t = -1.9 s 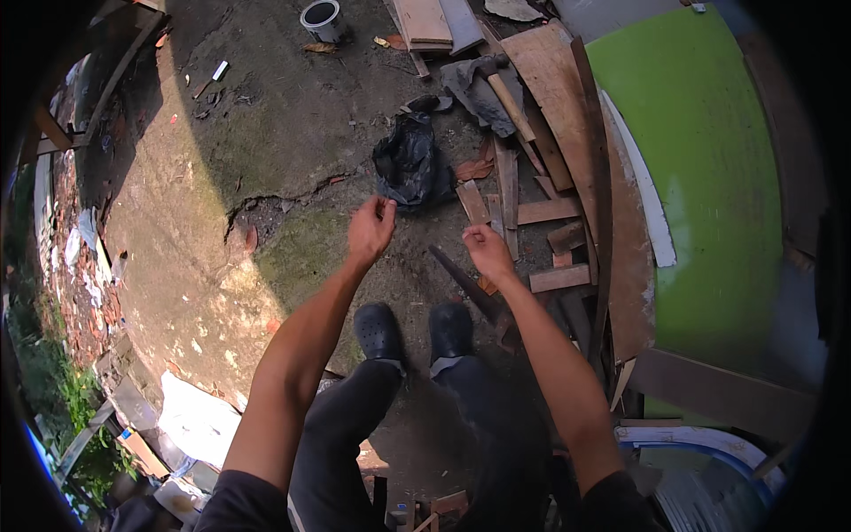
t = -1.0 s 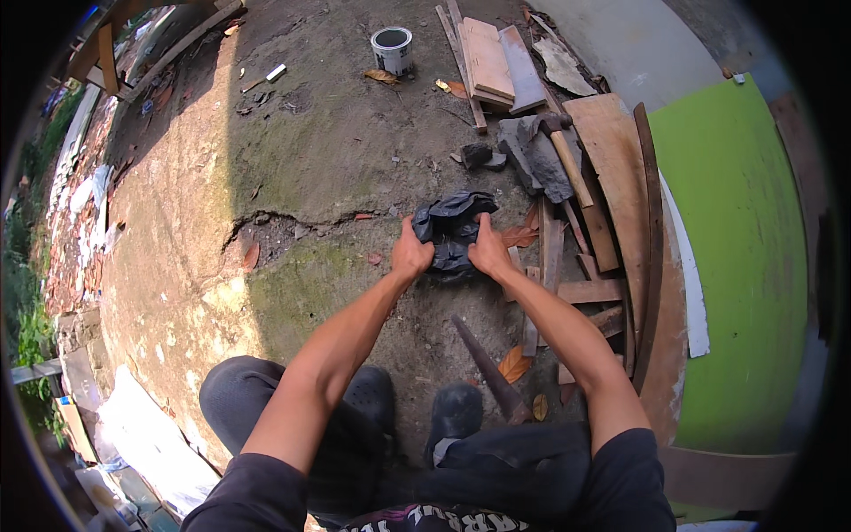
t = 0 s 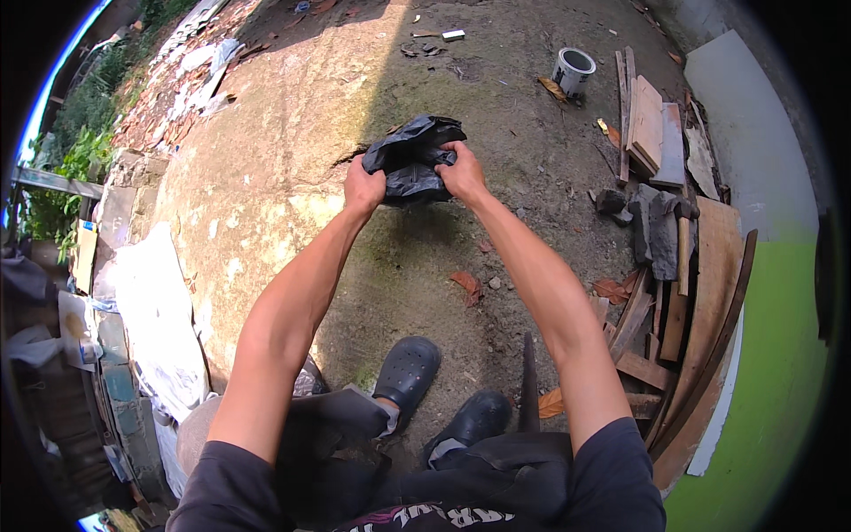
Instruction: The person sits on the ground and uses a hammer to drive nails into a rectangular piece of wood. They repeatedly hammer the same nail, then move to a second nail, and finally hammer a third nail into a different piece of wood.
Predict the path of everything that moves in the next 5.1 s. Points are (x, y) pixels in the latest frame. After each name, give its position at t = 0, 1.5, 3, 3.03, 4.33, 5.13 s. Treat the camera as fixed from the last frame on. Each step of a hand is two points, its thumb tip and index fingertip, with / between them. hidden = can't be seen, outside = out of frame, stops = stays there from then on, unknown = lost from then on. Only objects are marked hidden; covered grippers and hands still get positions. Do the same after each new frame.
black plastic bag: (412, 160) (387, 160) stops
pale rectangular wooden board: (646, 122) (651, 122) (557, 212) (553, 208) (560, 207) (572, 203)
open paint can: (573, 72) (573, 72) (573, 72) (573, 72) (526, 142) (533, 260)
left hand: (377, 170)/(368, 157) (551, 228)/(544, 194) (513, 135)/(500, 136) (521, 131)/(509, 130) (536, 154)/(526, 144) (521, 282)/(522, 273)
right hand: (437, 167)/(444, 145) (641, 145)/(666, 161) (556, 272)/(591, 249) (555, 271)/(589, 248) (551, 261)/(587, 242) (576, 262)/(612, 245)

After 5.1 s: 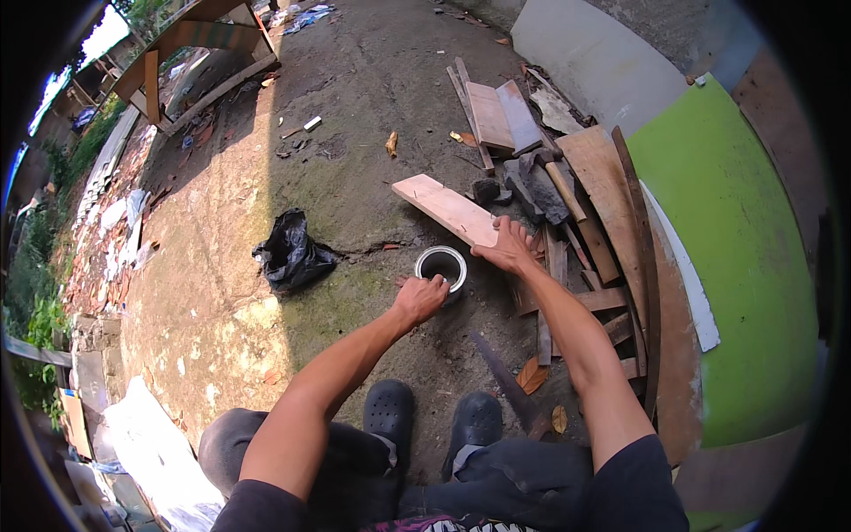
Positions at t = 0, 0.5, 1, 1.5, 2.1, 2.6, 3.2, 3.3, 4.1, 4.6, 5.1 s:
pale rectangular wooden board: (449, 211) (450, 204) (435, 243) (437, 246) (430, 249) (419, 250) (425, 245) (431, 243) (430, 243) (428, 245) (431, 236)
open paint can: (440, 273) (465, 267) (460, 279) stops
wooden-handled claw hammer: (561, 186) (561, 186) (561, 186) (561, 186) (560, 180) (559, 179) (530, 249) (515, 263) (491, 251) (488, 259) (521, 271)
left hand: (439, 295)/(437, 288) (462, 289)/(461, 284) (411, 256)/(394, 269) (442, 245)/(431, 251) (439, 248)/(419, 247) (423, 248)/(413, 246) (433, 246)/(421, 244) (437, 245)/(423, 243) (441, 246)/(423, 243) (440, 245)/(425, 243) (431, 232)/(422, 238)
right hand: (475, 254)/(499, 224) (495, 266)/(517, 231) (470, 296)/(487, 264) (468, 299)/(488, 261) (558, 198)/(572, 189) (556, 191)/(570, 189) (518, 264)/(522, 266) (501, 278)/(506, 284) (479, 268)/(484, 275) (476, 274)/(480, 285) (497, 277)/(504, 286)

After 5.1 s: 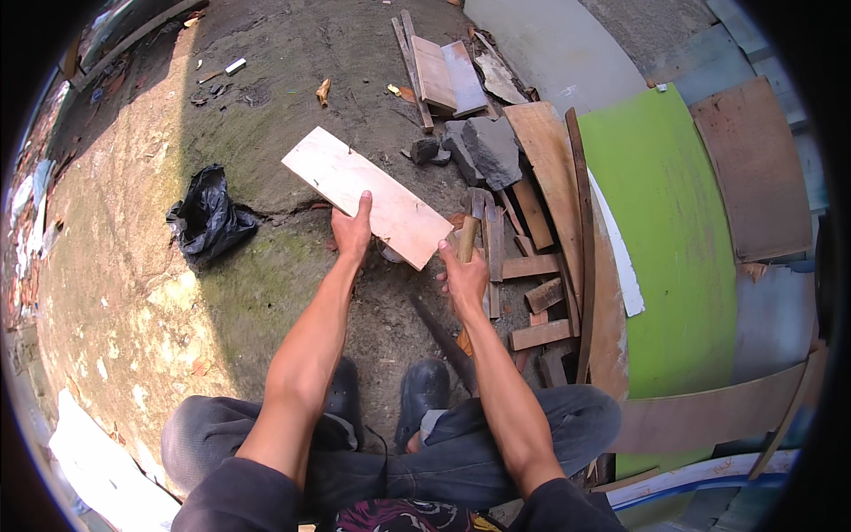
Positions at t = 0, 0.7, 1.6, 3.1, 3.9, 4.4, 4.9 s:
pale rectangular wooden board: (367, 196) (392, 210) (384, 207) (386, 210) stops
wooden-handled claw hammer: (468, 237) (475, 250) (455, 247) (473, 261) (472, 268) (449, 303) (428, 310)
left hand: (370, 192)/(355, 197) (401, 198)/(380, 198) (414, 205)/(417, 190) (412, 212)/(413, 185) (395, 259)/(424, 205) stops
right hand: (444, 243)/(449, 251) (450, 247)/(457, 250) (442, 253)/(450, 260) (454, 265)/(458, 269) (457, 268)/(470, 270) (450, 311)/(459, 305) (445, 313)/(453, 304)

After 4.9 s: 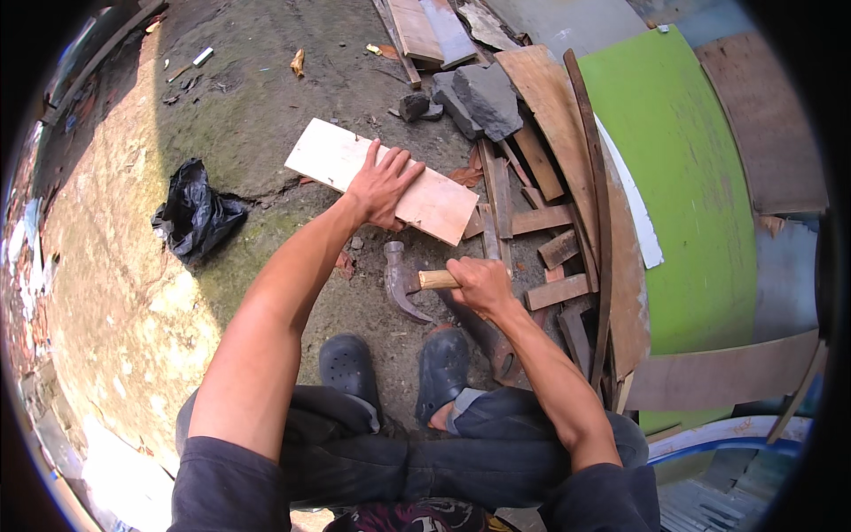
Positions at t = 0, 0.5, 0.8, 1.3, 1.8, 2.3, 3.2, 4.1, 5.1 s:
wooden-handled claw hammer: (436, 279) (459, 247) (478, 202) (480, 201) (472, 176) (475, 191) (500, 222) (490, 226) (496, 214)
right hand: (455, 279)/(463, 269) (460, 264)/(472, 259) (463, 224)/(480, 224) (473, 225)/(497, 233) (463, 213)/(487, 217) (469, 221)/(488, 222) (494, 237)/(508, 237) (479, 240)/(493, 257) (477, 237)/(488, 254)

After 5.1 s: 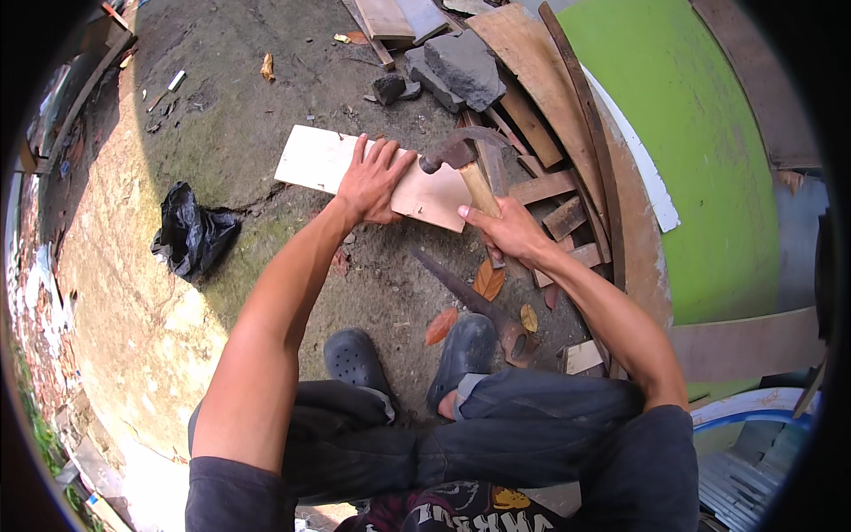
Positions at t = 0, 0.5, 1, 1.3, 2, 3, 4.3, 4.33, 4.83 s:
wooden-handled claw hammer: (480, 193) (468, 225) (483, 189) (485, 208) (494, 195) (496, 202) (487, 174) (489, 177) (478, 207)
left hand: (399, 213)/(410, 152) (400, 212)/(412, 153) (398, 211)/(412, 152) (402, 217)/(412, 155) (404, 214)/(414, 153) (432, 206)/(410, 133) (415, 215)/(412, 144) (419, 214)/(416, 144) (419, 212)/(423, 141)
right hand: (460, 220)/(477, 236) (460, 239)/(481, 248) (461, 216)/(475, 233) (469, 226)/(483, 241) (469, 222)/(482, 238) (476, 220)/(491, 229) (462, 198)/(476, 210) (463, 197)/(477, 207) (461, 223)/(476, 222)

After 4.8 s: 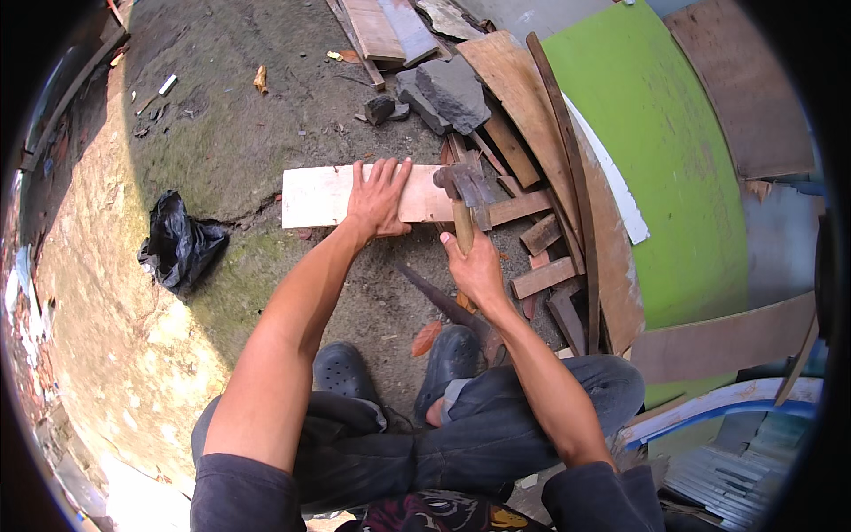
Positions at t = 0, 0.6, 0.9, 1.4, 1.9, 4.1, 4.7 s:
pale rectangular wooden board: (375, 194) (373, 194) (379, 195) (378, 185) (385, 163) (394, 197) (386, 193)
wooden-handled claw hammer: (463, 223) (471, 230) (454, 254) (592, 264) (614, 231) (550, 225) (536, 219)
left hand: (403, 229)/(409, 161) (400, 228)/(406, 162) (404, 229)/(410, 162) (387, 218)/(408, 159) (408, 181)/(406, 160) (386, 234)/(385, 159) (406, 178)/(388, 153)
right hand: (447, 238)/(460, 238) (451, 240)/(457, 259) (441, 255)/(449, 267) (564, 262)/(559, 287) (594, 237)/(589, 250) (534, 248)/(543, 251) (523, 242)/(534, 247)

